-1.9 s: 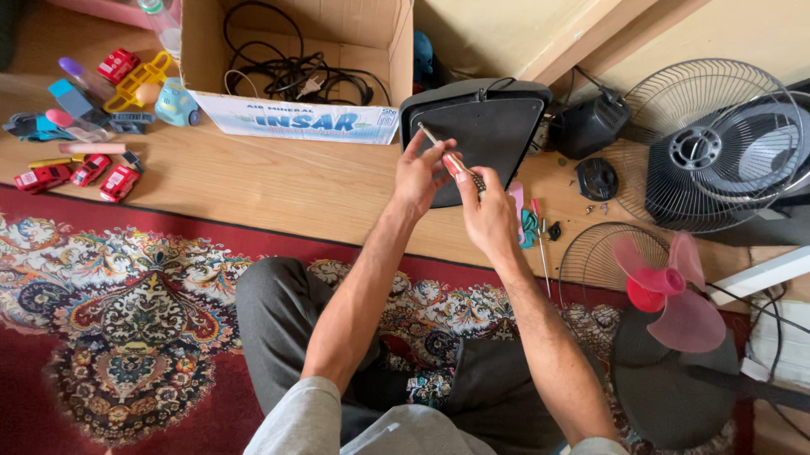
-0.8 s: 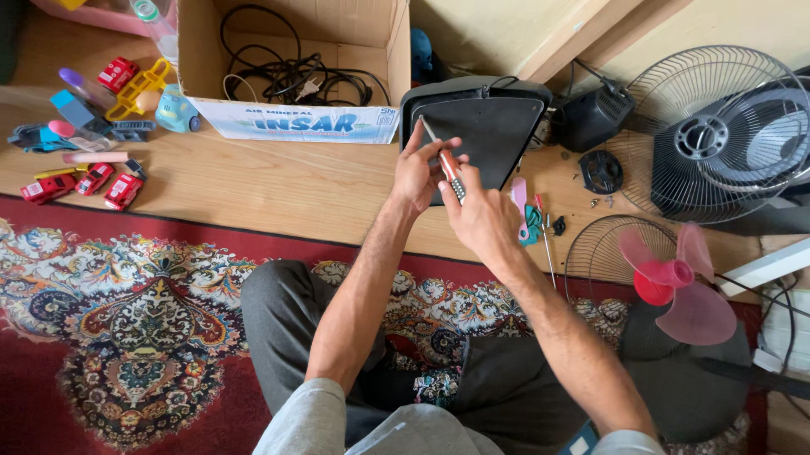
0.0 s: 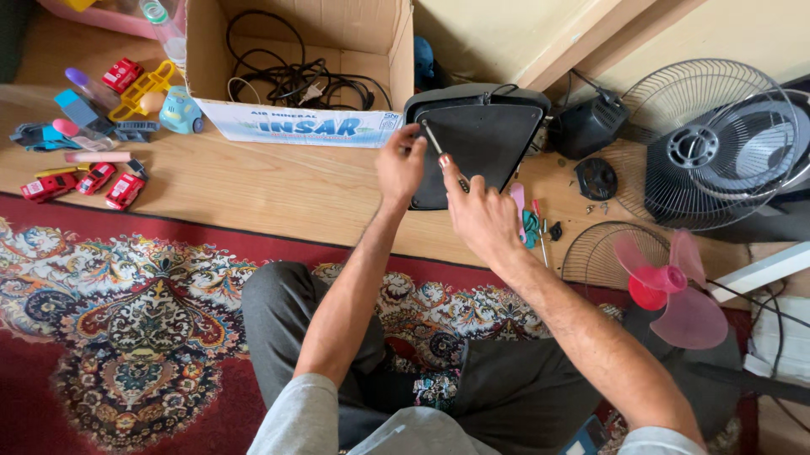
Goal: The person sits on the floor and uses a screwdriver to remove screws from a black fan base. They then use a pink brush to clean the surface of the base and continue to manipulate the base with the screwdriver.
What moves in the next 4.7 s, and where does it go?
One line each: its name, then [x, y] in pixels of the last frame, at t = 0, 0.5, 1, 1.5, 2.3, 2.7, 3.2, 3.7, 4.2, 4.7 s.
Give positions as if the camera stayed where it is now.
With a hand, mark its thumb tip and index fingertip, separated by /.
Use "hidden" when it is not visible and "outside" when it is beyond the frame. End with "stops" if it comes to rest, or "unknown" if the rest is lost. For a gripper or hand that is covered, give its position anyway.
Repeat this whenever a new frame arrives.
left hand: [426, 142]/[416, 122] [418, 124]/[402, 109] stops
right hand: [455, 199]/[449, 160] [443, 184]/[455, 173] [460, 192]/[457, 161] [458, 191]/[447, 158] [453, 172]/[466, 154] [462, 182]/[456, 158] [451, 176]/[454, 154] [449, 172]/[459, 162] [459, 183]/[454, 164] [440, 172]/[452, 159]

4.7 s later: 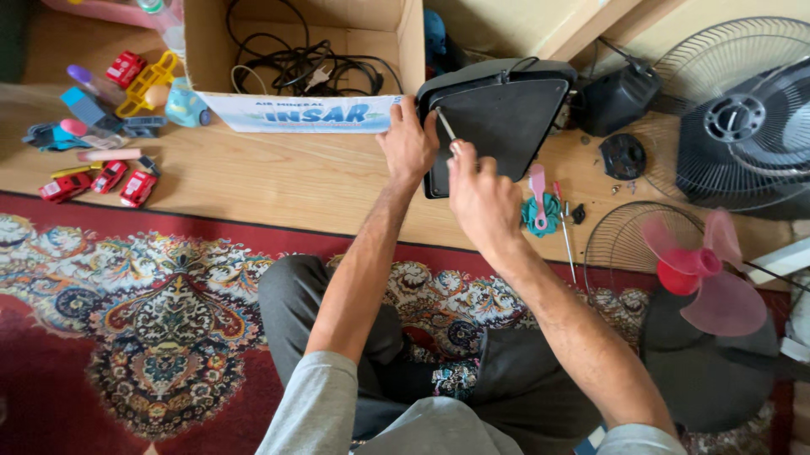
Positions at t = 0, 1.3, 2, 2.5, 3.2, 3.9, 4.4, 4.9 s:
screwdriver with red and white handle: [454, 144] [455, 148] [451, 146] [453, 145] [450, 146] [456, 156] [466, 170] [469, 156]
left hand: [431, 112]/[412, 98] [431, 116]/[412, 102] [431, 115]/[411, 103] [431, 114]/[412, 100] [431, 115]/[413, 102] [434, 116]/[414, 102] [435, 126]/[440, 117] [431, 126]/[439, 116]
right hand: [452, 164]/[465, 148] [448, 179]/[474, 152] [455, 174]/[467, 160] [443, 164]/[470, 153] [453, 180]/[459, 150] [450, 179]/[459, 162] [469, 205]/[484, 165] [482, 184]/[476, 162]

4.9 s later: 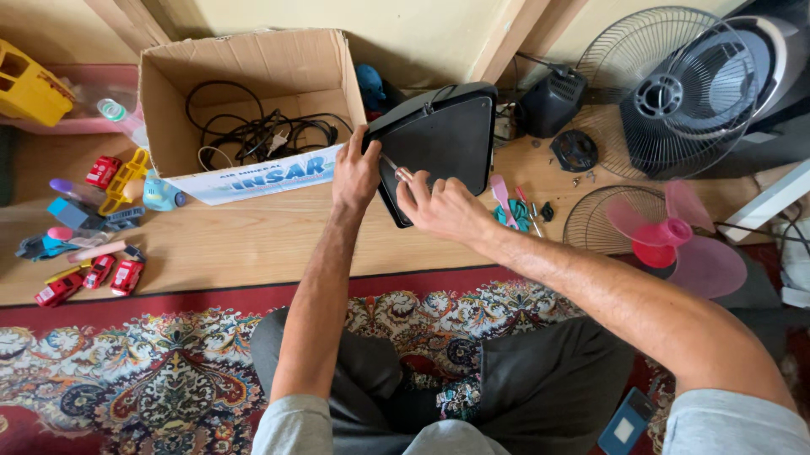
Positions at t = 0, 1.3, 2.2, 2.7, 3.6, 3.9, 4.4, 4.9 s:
screwdriver with red and white handle: [402, 174] [394, 172] [394, 181] [396, 171] [394, 179] [397, 180] [403, 173] [428, 179]
right hand: [422, 197]/[410, 179] [399, 192]/[408, 174] [409, 199]/[401, 183] [391, 172]/[405, 167] [399, 200]/[405, 183] [399, 195]/[408, 176] [405, 180]/[419, 169] [447, 170]/[449, 171]

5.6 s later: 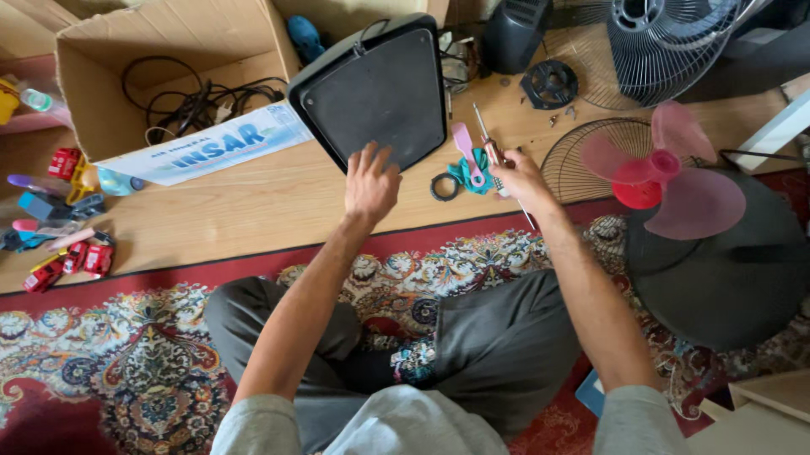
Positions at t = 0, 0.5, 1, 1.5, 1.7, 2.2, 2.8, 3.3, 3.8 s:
screwdriver with red and white handle: [490, 148] [487, 150] [484, 148] [487, 145] [455, 216] stops
left hand: [398, 176]/[393, 172] [413, 197]/[411, 186] [414, 196]/[413, 184] [410, 187]/[409, 176] [406, 183]/[403, 172] [373, 183]/[367, 166] [328, 176]/[317, 158] [314, 155]/[302, 133] [311, 140]/[294, 113]
right hand: [490, 165]/[491, 158] [481, 174]/[488, 163] [478, 179]/[486, 165] [478, 167]/[484, 144] [464, 161]/[471, 136] [427, 177]/[424, 140] [380, 178]/[368, 135] [367, 149]/[355, 97] [359, 132]/[348, 73]

